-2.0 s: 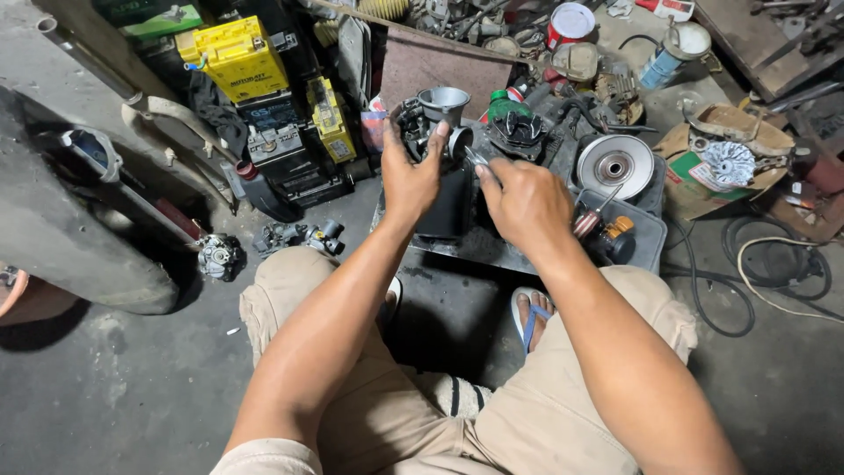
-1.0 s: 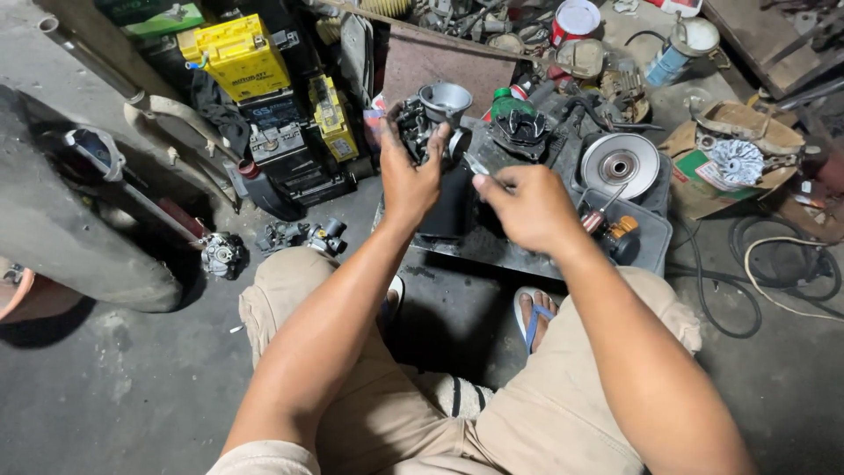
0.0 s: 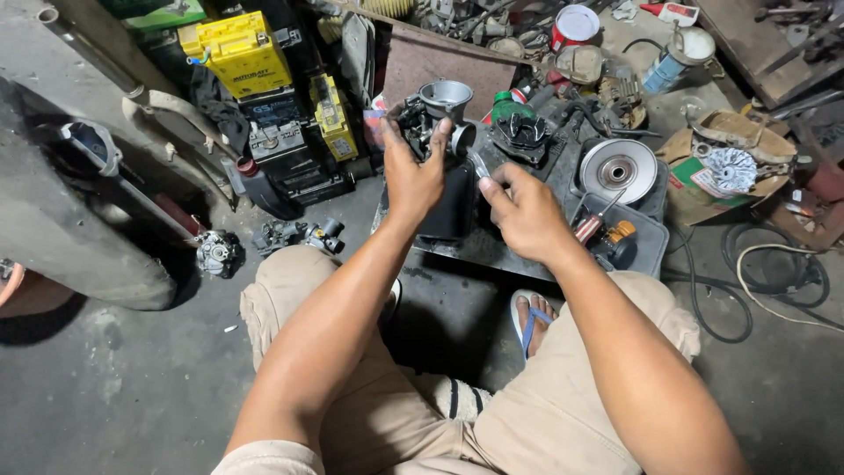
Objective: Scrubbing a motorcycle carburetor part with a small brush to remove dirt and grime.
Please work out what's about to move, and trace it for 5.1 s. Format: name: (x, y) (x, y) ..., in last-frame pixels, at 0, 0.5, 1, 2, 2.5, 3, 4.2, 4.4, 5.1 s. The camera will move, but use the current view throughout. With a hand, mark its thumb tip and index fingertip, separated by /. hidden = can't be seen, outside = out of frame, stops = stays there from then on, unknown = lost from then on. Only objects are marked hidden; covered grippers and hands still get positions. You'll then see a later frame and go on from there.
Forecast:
grey metal carburetor: (433, 120) (435, 119) (426, 124) (423, 116) (410, 119) (409, 121) (416, 113) (426, 113) (411, 108)
toothbrush with green bristles: (481, 169) (491, 165) (486, 176) (478, 219) (515, 129) (491, 162) (478, 175) (481, 165) (477, 163)
left hand: (451, 122)/(385, 115) (451, 124)/(389, 113) (444, 126)/(387, 115) (414, 102)/(428, 114) (429, 105)/(388, 114) (444, 105)/(390, 114) (456, 124)/(390, 96) (472, 119)/(384, 97) (444, 114)/(381, 90)
right hand: (490, 184)/(487, 194) (500, 177)/(510, 180) (492, 181)/(498, 211) (490, 228)/(489, 217) (544, 164)/(538, 151) (505, 185)/(506, 173) (471, 193)/(480, 188) (487, 177)/(495, 184) (495, 172)/(500, 191)

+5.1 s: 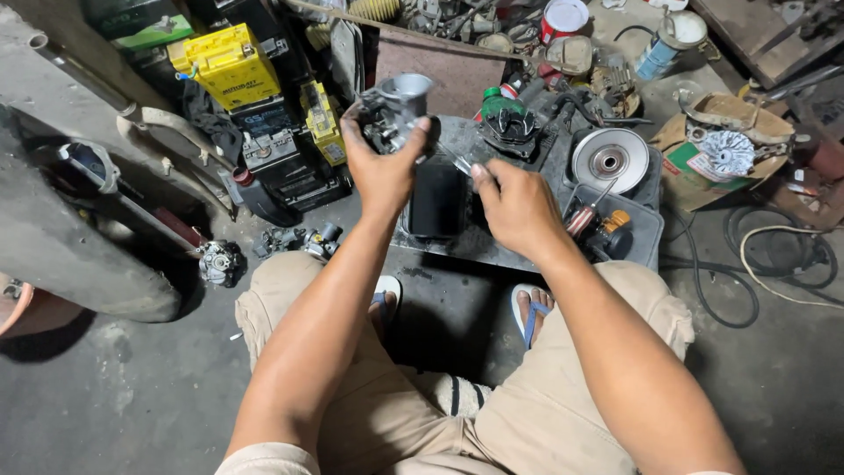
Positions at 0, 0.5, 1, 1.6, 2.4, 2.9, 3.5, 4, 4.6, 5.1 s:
grey metal carburetor: (396, 113) (393, 120) (391, 122) (405, 131) (403, 121) (406, 125) (415, 128) (424, 124) (434, 126) (436, 127)
toothbrush with green bristles: (463, 165) (489, 154) (474, 168) (469, 170) (470, 171) (473, 168) (475, 169) (481, 167) stops
left hand: (429, 118)/(366, 98) (371, 104)/(381, 110) (382, 93)/(363, 116) (420, 109)/(358, 117) (421, 122)/(374, 105) (424, 121)/(378, 106) (431, 124)/(389, 110) (458, 133)/(398, 119) (466, 155)/(436, 132) (465, 160)/(414, 117)
right hand: (481, 173)/(487, 192) (486, 165)/(489, 168) (475, 177)/(483, 177) (477, 184)/(493, 187) (481, 184)/(481, 187) (479, 179)/(488, 187) (487, 177)/(504, 186) (484, 184)/(498, 186) (498, 174)/(497, 187) (492, 175)/(495, 172)

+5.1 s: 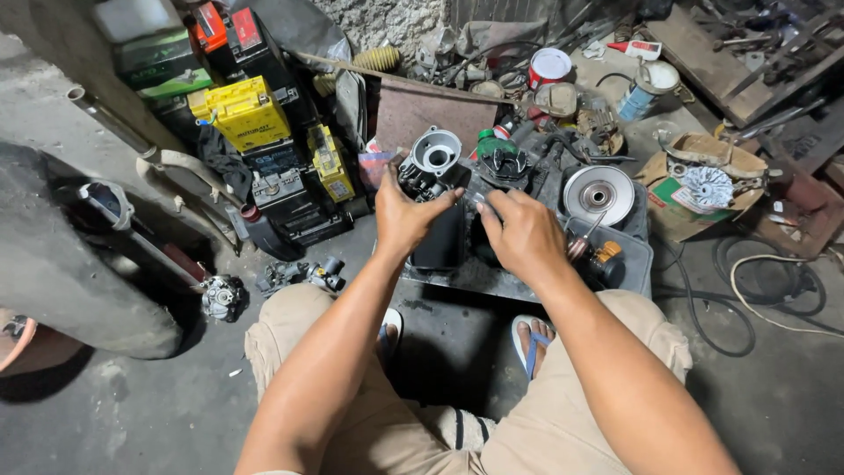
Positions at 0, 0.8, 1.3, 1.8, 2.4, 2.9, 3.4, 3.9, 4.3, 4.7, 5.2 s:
grey metal carburetor: (431, 165) (427, 168) (416, 153) (442, 183) (440, 181) (438, 180) (438, 167) (436, 159) (434, 162) (435, 158) (438, 170)
toothbrush with green bristles: (481, 202) (483, 203) (509, 201) (481, 232) (498, 186) (513, 174) (501, 182) (495, 178) (498, 180) (500, 172) (505, 183)
left hand: (460, 195)/(411, 156) (458, 198)/(415, 167) (432, 188)/(395, 142) (448, 223)/(422, 166) (439, 221)/(415, 158) (440, 219)/(410, 164) (438, 207)/(415, 147) (444, 198)/(420, 133) (436, 198)/(420, 128) (442, 195)/(414, 131) (441, 210)/(431, 137)
right hand: (485, 208)/(488, 205) (487, 212)/(489, 206) (519, 217)/(523, 220) (492, 242)/(497, 236) (510, 198)/(503, 189) (525, 178)/(527, 171) (521, 194)/(530, 194) (513, 195)/(505, 181) (518, 201)/(524, 195) (518, 196)/(521, 183) (518, 198)/(522, 188)

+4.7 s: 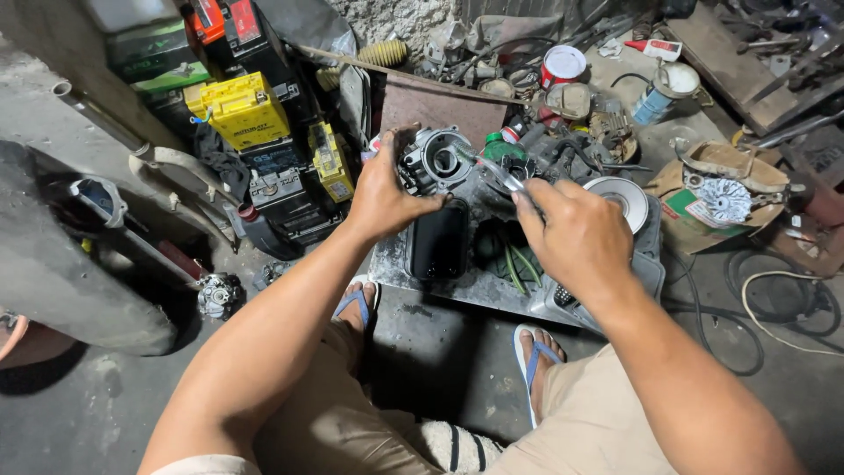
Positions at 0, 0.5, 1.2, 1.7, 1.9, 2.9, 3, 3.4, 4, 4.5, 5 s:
grey metal carburetor: (437, 161) (439, 174) (431, 153) (434, 167) (434, 159) (440, 190) (441, 190) (438, 183) (434, 152) stops
toothbrush with green bristles: (504, 177) (508, 189) (504, 175) (499, 177) (497, 183) (506, 169) (505, 170) (508, 183) (486, 186) (502, 183) (487, 197)
left hand: (443, 199)/(415, 132) (441, 215)/(432, 139) (441, 195)/(406, 132) (434, 212)/(414, 139) (444, 204)/(404, 144) (427, 224)/(421, 179) (427, 225)/(421, 180) (434, 222)/(421, 172) (441, 196)/(399, 123) (435, 202)/(403, 126) (427, 201)/(399, 125)
right hand: (521, 203)/(525, 189) (521, 206)/(526, 195) (517, 198)/(520, 182) (526, 197)/(526, 186) (511, 208)/(522, 209) (527, 190)/(535, 179) (525, 192)/(536, 182) (523, 199)/(535, 192) (507, 210)/(512, 208) (527, 200)/(527, 190) (502, 211)/(519, 216)

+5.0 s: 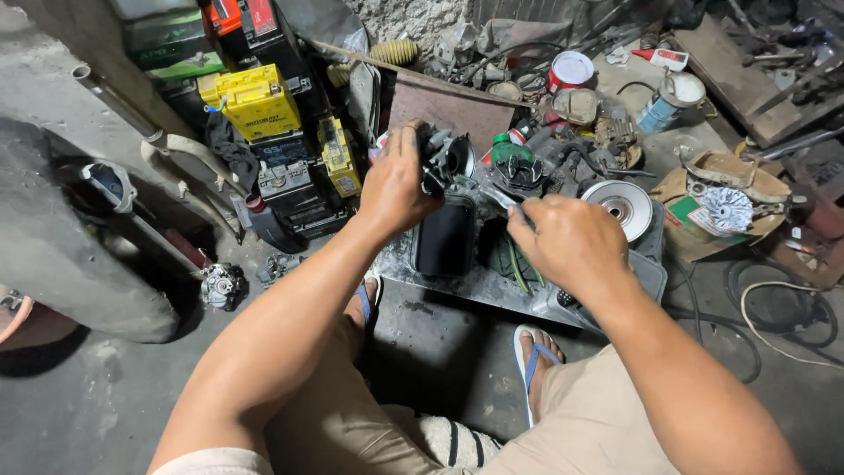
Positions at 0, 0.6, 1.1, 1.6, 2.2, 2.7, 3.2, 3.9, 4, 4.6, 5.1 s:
toothbrush with green bristles: (500, 198) (528, 191) (513, 181) (520, 193) (506, 202) (520, 195) (526, 180) (535, 178) (539, 164) (520, 186) (511, 198)
left hand: (438, 200)/(414, 122) (433, 195)/(435, 127) (435, 189)/(425, 113) (434, 194)/(447, 131) (427, 187)/(432, 118) (432, 191)/(444, 127) (437, 203)/(441, 122) (441, 200)/(435, 123) (449, 199)/(428, 127) (457, 214)/(426, 143) (448, 215)/(428, 135)
right hand: (514, 212)/(531, 218) (556, 203)/(565, 208) (529, 193)/(544, 203) (536, 210)/(555, 205) (513, 226)/(528, 220) (534, 204)/(542, 204) (537, 190)/(555, 201) (533, 215)/(547, 207) (549, 189)/(554, 194) (536, 200)/(543, 194) (532, 216)/(540, 217)

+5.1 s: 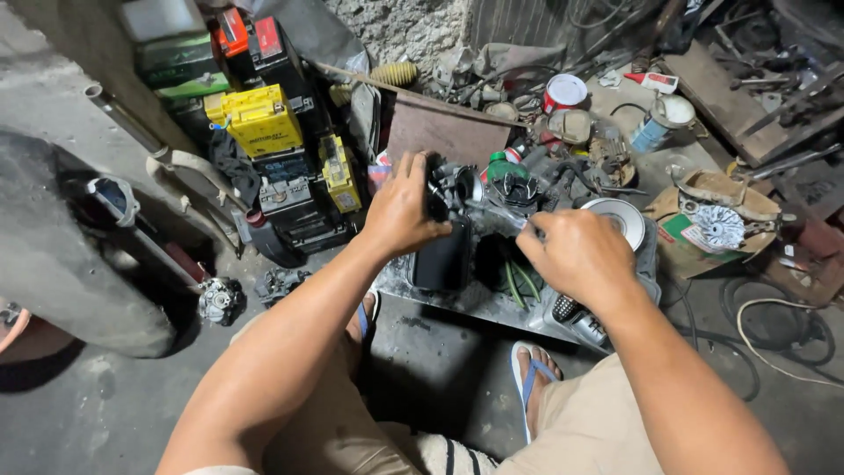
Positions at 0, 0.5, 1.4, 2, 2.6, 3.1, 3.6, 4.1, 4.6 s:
grey metal carburetor: (450, 189) (458, 195) (449, 188) (453, 193) (456, 196) (458, 203) (459, 204) (461, 204) (454, 194)
toothbrush with green bristles: (508, 215) (520, 210) (513, 213) (507, 203) (506, 204) (510, 208) (517, 196) (514, 207) (508, 207)
left hand: (447, 232)/(427, 154) (441, 234)/(443, 158) (438, 226)/(432, 148) (456, 241)/(422, 164) (463, 241)/(424, 170) (463, 245)/(436, 187) (455, 241)/(434, 185) (463, 244)/(435, 183) (460, 237)/(415, 169)
right hand: (529, 233)/(537, 234) (539, 218)/(546, 218) (524, 227)/(531, 221) (522, 221)/(525, 211) (525, 218)/(530, 205) (524, 224)/(540, 216) (532, 216)/(546, 208) (528, 220)/(539, 215) (522, 223)/(537, 222)

